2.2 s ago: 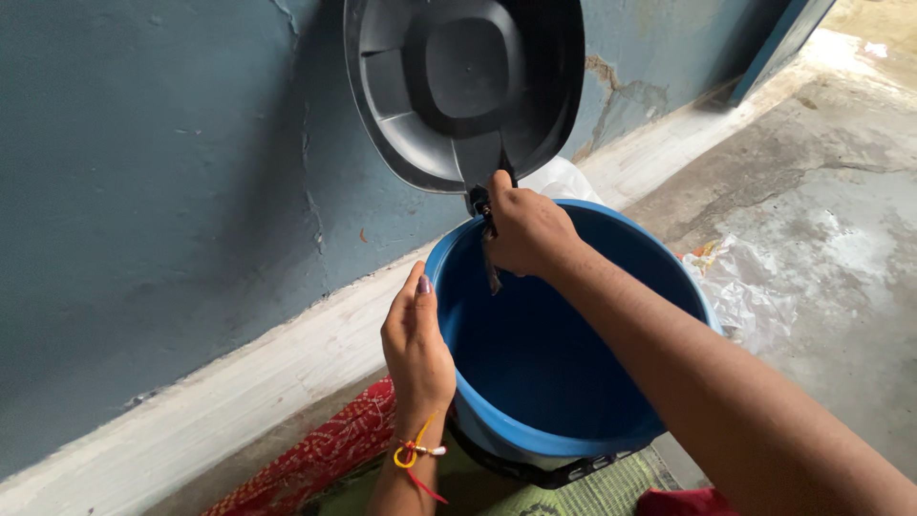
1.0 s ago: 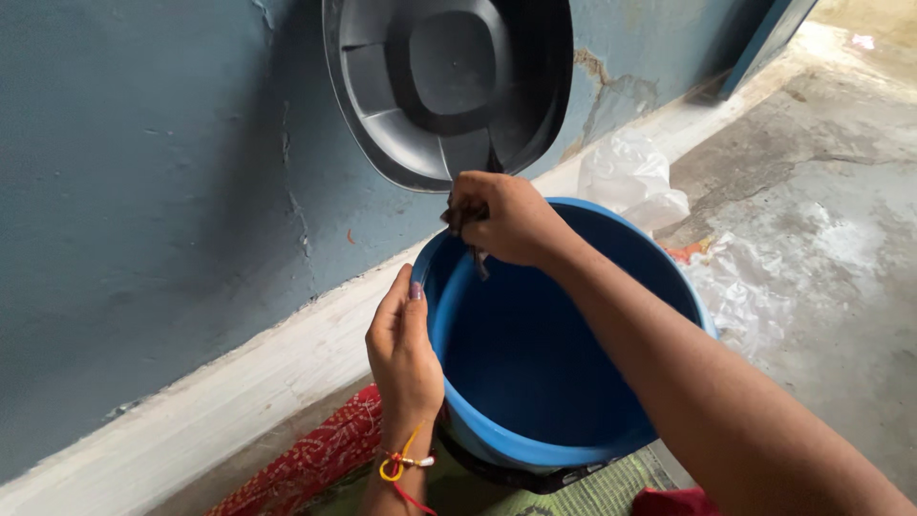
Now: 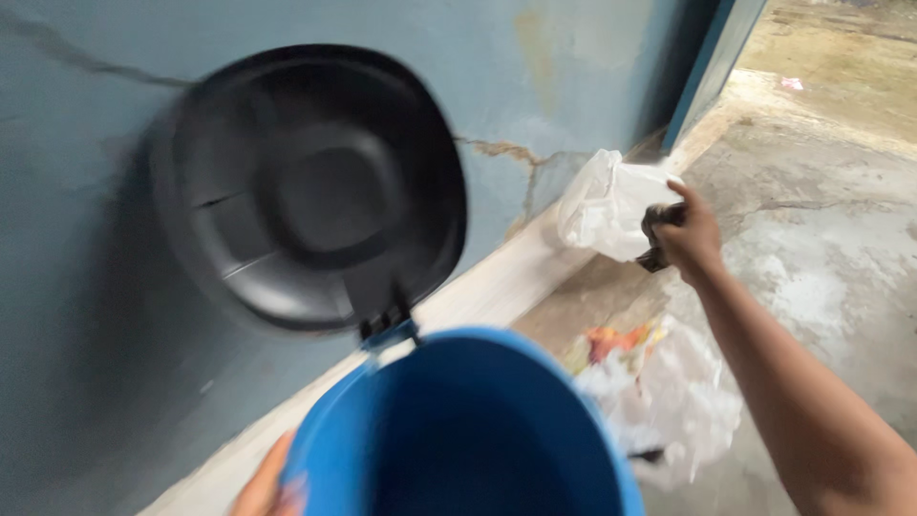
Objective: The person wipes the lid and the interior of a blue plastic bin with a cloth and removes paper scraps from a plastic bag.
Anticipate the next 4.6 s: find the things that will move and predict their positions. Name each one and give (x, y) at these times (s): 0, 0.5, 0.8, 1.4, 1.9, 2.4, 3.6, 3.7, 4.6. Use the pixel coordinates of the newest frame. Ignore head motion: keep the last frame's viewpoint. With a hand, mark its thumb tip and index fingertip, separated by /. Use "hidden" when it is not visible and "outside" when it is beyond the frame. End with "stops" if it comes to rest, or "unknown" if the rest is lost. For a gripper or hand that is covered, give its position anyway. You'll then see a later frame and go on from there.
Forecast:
blue plastic bin with black hinged lid: (466, 451) (411, 422) (445, 426) (498, 508) stops
dark striped cloth: (656, 236) (626, 284) (621, 312) (611, 347) (679, 396) (782, 350) hidden hidden (771, 442)
empty white plastic bag: (609, 208) (639, 227) (626, 267) (607, 253) (653, 255) (720, 330) (858, 371) (814, 398) (818, 405)
printed plastic bag with paper scraps: (656, 394) (656, 394) (656, 394) (656, 394) (656, 394) (656, 394) (643, 391) (640, 390) (685, 423)
left hand: (335, 416)/(335, 391) (345, 372)/(341, 367) (329, 378)/(329, 373) (423, 393)/(404, 361) (667, 363)/(691, 272) (690, 312)/(696, 287) (638, 366)/(633, 352) (637, 358)/(638, 356) (706, 363)/(677, 366)
right hand: (652, 220)/(655, 201) (628, 277)/(615, 264) (620, 307)/(604, 293) (610, 347)/(603, 299) (665, 345)/(648, 323) (793, 332)/(783, 313) (840, 398)/(828, 371) (782, 402)/(774, 386) (740, 414)/(744, 391)

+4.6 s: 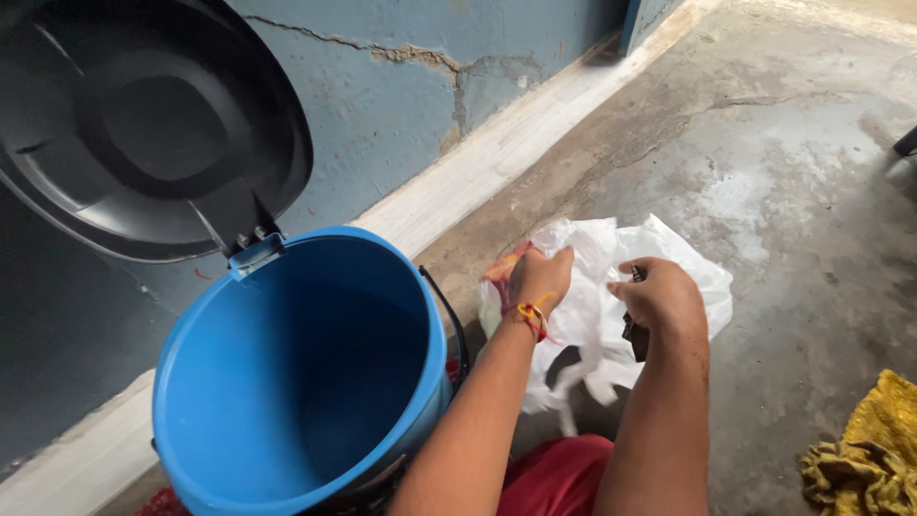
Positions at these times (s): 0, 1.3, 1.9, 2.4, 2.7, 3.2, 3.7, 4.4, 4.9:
dark striped cloth: (635, 318) (619, 315) (616, 316) (599, 306) (595, 308) (593, 300) (593, 331) (579, 325) (466, 287)
printed plastic bag with paper scraps: (559, 308) (543, 299) (545, 298) (546, 303) (539, 300) (533, 299) (528, 312) (523, 309) (509, 317)
left hand: (569, 251)/(552, 257) (519, 276)/(478, 251) (489, 270)/(499, 271) (501, 283)/(505, 284) (468, 273)/(479, 277) (521, 253)/(520, 244) (509, 286)/(498, 244) (530, 292)/(516, 266) (390, 291)/(379, 251)
right hand: (607, 295)/(620, 275) (580, 281)/(608, 270) (613, 294)/(599, 273) (574, 262)/(577, 266) (586, 256)/(588, 262) (570, 243)/(576, 237) (561, 337)/(546, 294) (547, 317)/(537, 274) (463, 231)/(462, 201)

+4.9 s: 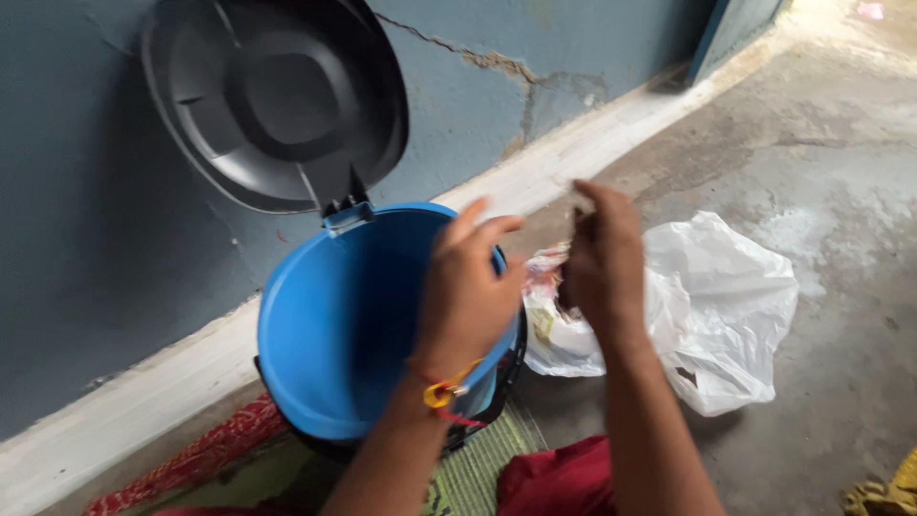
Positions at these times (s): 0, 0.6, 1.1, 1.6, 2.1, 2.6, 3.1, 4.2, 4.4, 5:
blue plastic bin with black hinged lid: (387, 327) (388, 332) (362, 333) (371, 333) (381, 349) (374, 350) (389, 343) (362, 337) (372, 341) (391, 362)
dark striped cloth: (570, 272) (502, 265) (476, 258) (496, 280) (309, 277) (340, 228) (277, 303) (312, 353) (303, 308) (351, 443)
left hand: (522, 258)/(516, 223) (279, 341)/(282, 298) (262, 351)/(256, 308) (263, 334)/(248, 278) (302, 315)/(288, 276) (280, 310)/(255, 270) (276, 313)/(256, 267) (178, 281)/(261, 255) (224, 275)/(264, 257) (272, 232)/(310, 244)
right hand: (578, 222)/(581, 196) (478, 282)/(473, 246) (460, 265)/(468, 235) (405, 268)/(416, 209) (310, 278)/(313, 245) (351, 212)/(359, 196) (278, 299)/(259, 283) (285, 329)/(270, 325) (288, 300)/(282, 289) (359, 447)/(344, 441)

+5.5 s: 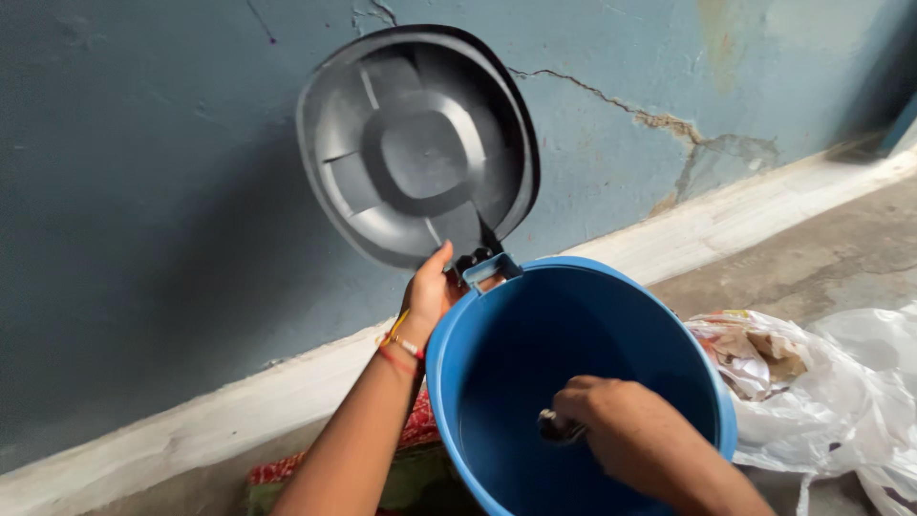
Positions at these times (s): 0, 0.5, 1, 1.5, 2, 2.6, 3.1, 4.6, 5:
blue plastic bin with black hinged lid: (580, 394) (506, 339) (526, 346) (491, 352) (482, 341) (497, 344) (535, 347) (538, 325) (521, 337)
dark striped cloth: (559, 424) (562, 343) (514, 422) (522, 416) (513, 417) (487, 428) (499, 427) (557, 342) (499, 420)
left hand: (449, 243)/(487, 260) (340, 264)/(385, 264) (370, 251)/(410, 257) (353, 231)/(363, 239) (449, 258)/(398, 240) (463, 238)/(453, 224) (497, 231)/(524, 218) (503, 214)/(523, 206) (487, 221)/(507, 215)
right hand: (593, 426)/(562, 421) (581, 343)/(564, 336) (545, 422)/(528, 422) (541, 499)/(538, 441) (558, 442)/(523, 439) (516, 443)/(513, 452) (512, 445)/(518, 449) (560, 364)/(554, 347) (503, 423)/(503, 416)

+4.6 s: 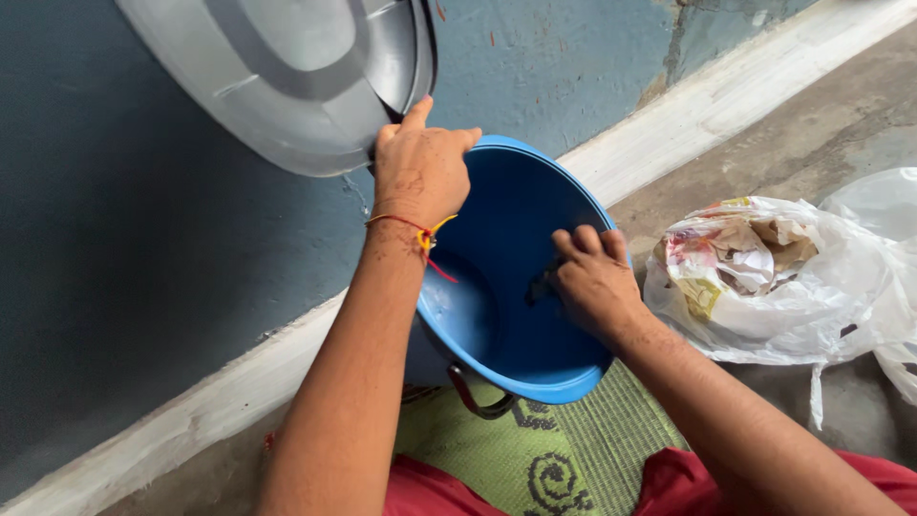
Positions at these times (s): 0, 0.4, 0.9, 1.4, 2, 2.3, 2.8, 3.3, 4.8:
blue plastic bin with black hinged lid: (516, 272) (494, 290) (515, 300) (506, 305) (517, 306) (522, 306) (511, 310) (509, 296) (517, 305)
dark striped cloth: (545, 284) (486, 379) (501, 386) (493, 379) (471, 389) (457, 373) (426, 338) (468, 207) (473, 365)
left hand: (453, 151)/(478, 137) (432, 164)/(457, 152) (474, 172)/(498, 158) (445, 185)/(471, 165) (460, 189)/(487, 168) (465, 192)/(488, 164) (460, 193)/(465, 166) (461, 177)/(456, 174) (513, 191)/(478, 177)
right hand: (550, 308)/(543, 290) (489, 384)/(493, 373) (523, 394)/(503, 394) (503, 390)/(485, 387) (485, 398)/(466, 399) (463, 285)/(446, 244) (454, 365)/(432, 344) (459, 294)/(431, 224) (468, 393)/(480, 381)

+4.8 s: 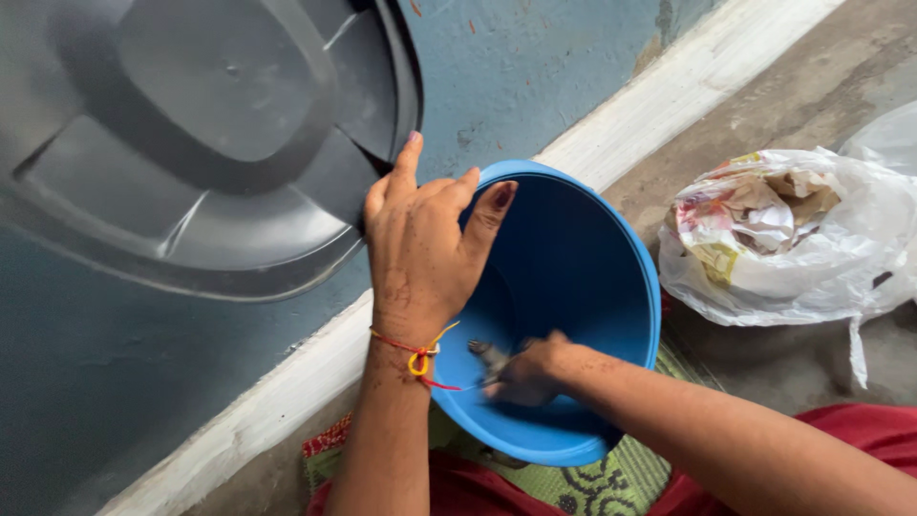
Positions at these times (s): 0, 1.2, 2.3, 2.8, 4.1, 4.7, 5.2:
blue plastic bin with black hinged lid: (527, 312) (508, 307) (510, 308) (518, 317) (494, 338) (500, 328) (505, 320)
dark striped cloth: (493, 361) (525, 391) (553, 319) (477, 390) (493, 365) hidden hidden
left hand: (511, 191)/(475, 173) (460, 176)/(444, 169) (433, 190)/(453, 166) (447, 191)/(477, 167) (434, 205)/(472, 178) (427, 202)/(457, 173) (434, 199)/(466, 166)
right hand: (490, 392)/(502, 377) (506, 376)/(494, 378) (532, 370)/(523, 340) (476, 398)/(466, 382) (480, 375)/(473, 366) (451, 323)/(442, 306) (437, 304)/(438, 285)

